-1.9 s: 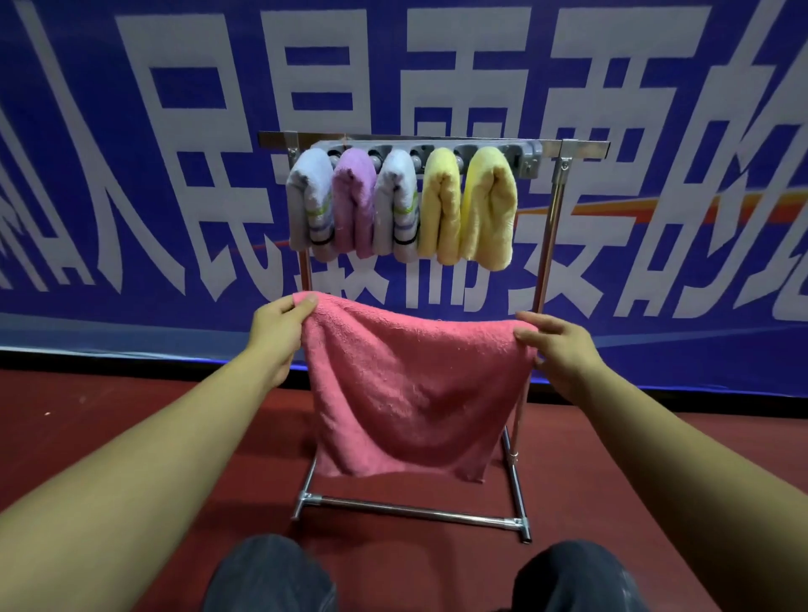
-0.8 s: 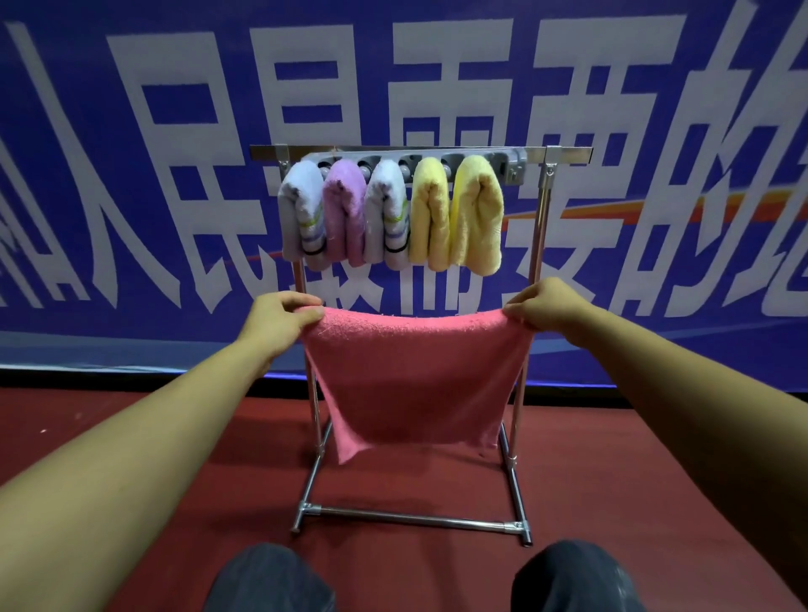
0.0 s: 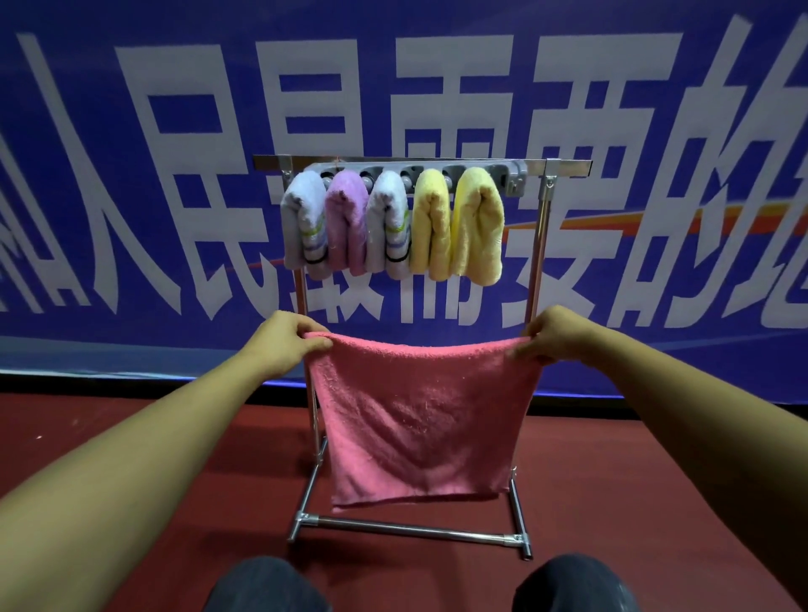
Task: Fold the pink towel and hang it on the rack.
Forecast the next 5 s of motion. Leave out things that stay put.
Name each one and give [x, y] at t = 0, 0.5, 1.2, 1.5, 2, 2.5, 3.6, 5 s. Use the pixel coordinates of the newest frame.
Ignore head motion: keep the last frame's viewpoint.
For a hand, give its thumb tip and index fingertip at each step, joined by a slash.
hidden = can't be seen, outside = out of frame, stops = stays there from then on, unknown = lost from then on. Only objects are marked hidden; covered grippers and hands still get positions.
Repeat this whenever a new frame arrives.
pink towel: [420, 419] [418, 387] [424, 390] [422, 423] [410, 475] [432, 481] [424, 482] [449, 455]
left hand: [332, 340]/[332, 339] [319, 315]/[313, 305] [317, 320]/[314, 318] [316, 348]/[317, 345] [335, 423]/[332, 426] [365, 416]/[366, 421] [403, 396]/[426, 413] [416, 454]/[415, 447]
right hand: [508, 354]/[520, 354] [519, 322]/[530, 307] [529, 322]/[536, 329] [528, 350]/[527, 353] [503, 418]/[506, 422] [480, 417]/[484, 430] [424, 407]/[422, 417] [473, 393]/[465, 394]

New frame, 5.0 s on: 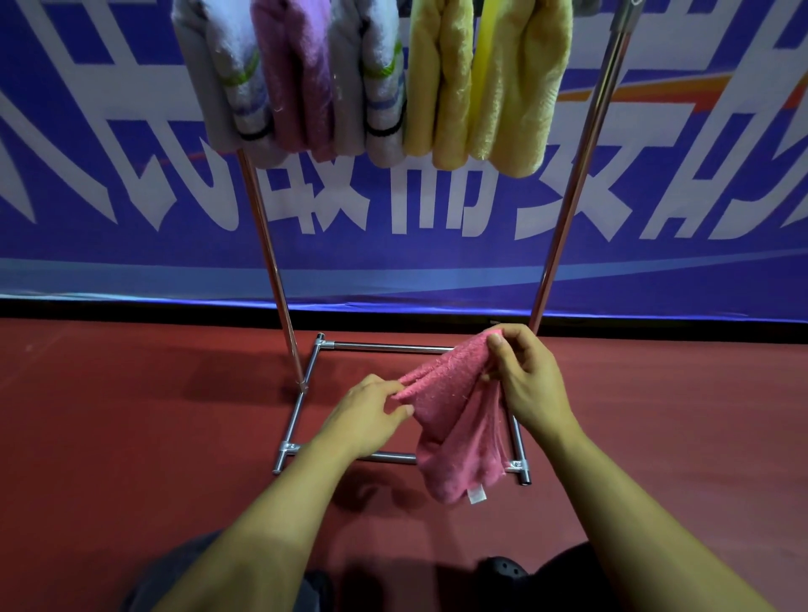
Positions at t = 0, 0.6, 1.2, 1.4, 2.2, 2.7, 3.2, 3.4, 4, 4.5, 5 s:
pink towel: [457, 414] [437, 401] [451, 419] [467, 421] [427, 445] [427, 447] [423, 448] [425, 440] [432, 420] [420, 432] [432, 427]
left hand: [413, 408]/[411, 397] [409, 367]/[399, 365] [409, 383]/[419, 359] [431, 419]/[464, 387] [413, 403]/[416, 370] [416, 399]/[417, 371] [405, 385]/[429, 388] [403, 386]/[413, 385] [440, 388]/[433, 364] [437, 365]/[432, 359] [445, 370]/[439, 359]
right hand: [493, 336]/[483, 338] [510, 337]/[501, 342] [508, 341]/[499, 346] [505, 348]/[498, 353] [445, 380]/[440, 384] [429, 394]/[426, 397] [424, 405]/[431, 392] [434, 388]/[435, 386] [450, 360]/[441, 356] [448, 353]/[439, 346] [450, 352]/[444, 348]

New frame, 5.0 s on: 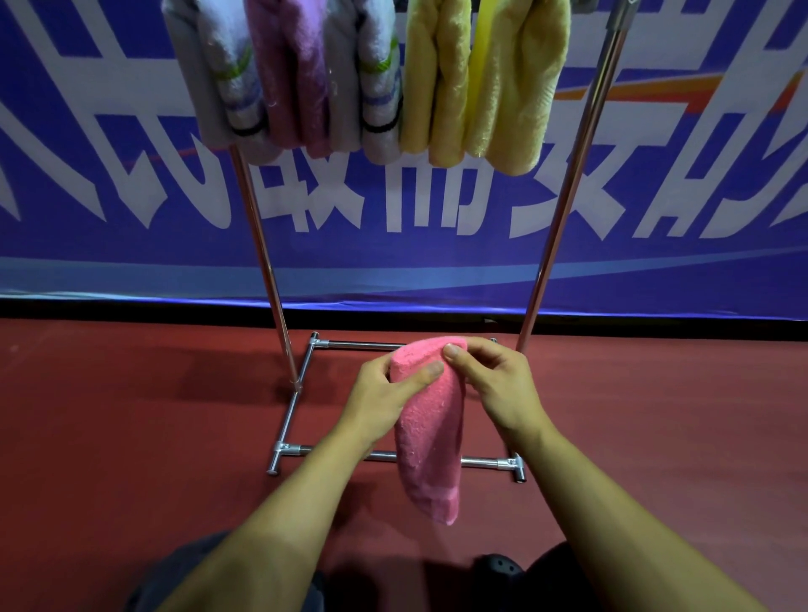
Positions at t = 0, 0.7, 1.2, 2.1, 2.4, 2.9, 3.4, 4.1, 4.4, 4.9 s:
pink towel: [429, 427] [425, 427] [412, 358] [416, 373] [417, 416] [423, 429] [437, 418] [425, 404] [412, 405] [435, 421]
left hand: [442, 369]/[436, 358] [433, 350]/[431, 361] [412, 233]/[412, 253] [404, 232]/[398, 256] [383, 336]/[380, 349] [372, 325]/[419, 354] [448, 378]/[441, 361] [427, 356]/[426, 362] [419, 363]/[418, 364] [447, 426]/[440, 415]
right hand: [447, 351]/[441, 347] [421, 389]/[418, 369] [403, 442]/[404, 421] [418, 388]/[434, 306] [418, 389]/[416, 324] [423, 366]/[417, 319] [452, 343]/[443, 315] [454, 333]/[448, 316] [458, 333]/[459, 315] [452, 341]/[454, 345]

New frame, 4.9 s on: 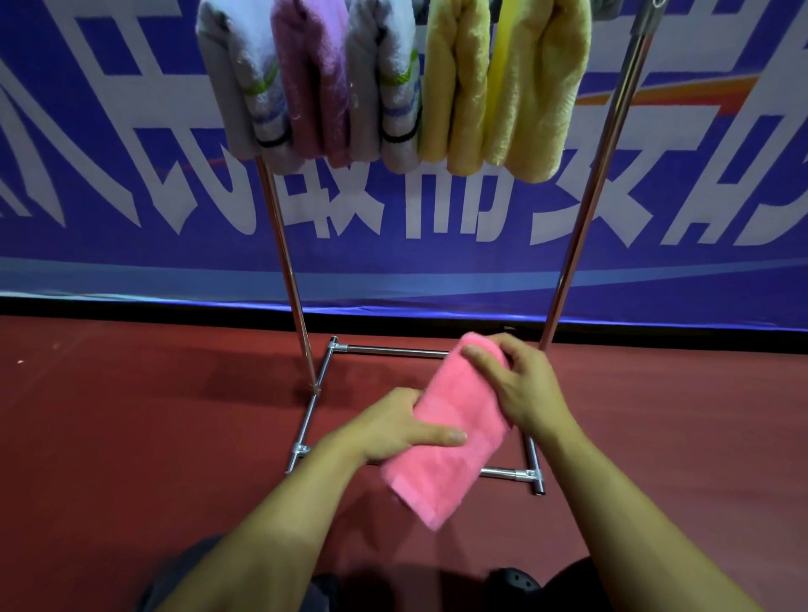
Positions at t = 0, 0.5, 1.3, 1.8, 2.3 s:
pink towel: [449, 429] [457, 438] [521, 333] [691, 14] [635, 48]
left hand: [462, 434]/[455, 423] [464, 406]/[463, 390] [504, 302]/[509, 312] outside [594, 13]/[585, 26]
right hand: [468, 349]/[470, 353] [478, 346]/[479, 338] [542, 316]/[527, 324] outside [679, 19]/[650, 30]

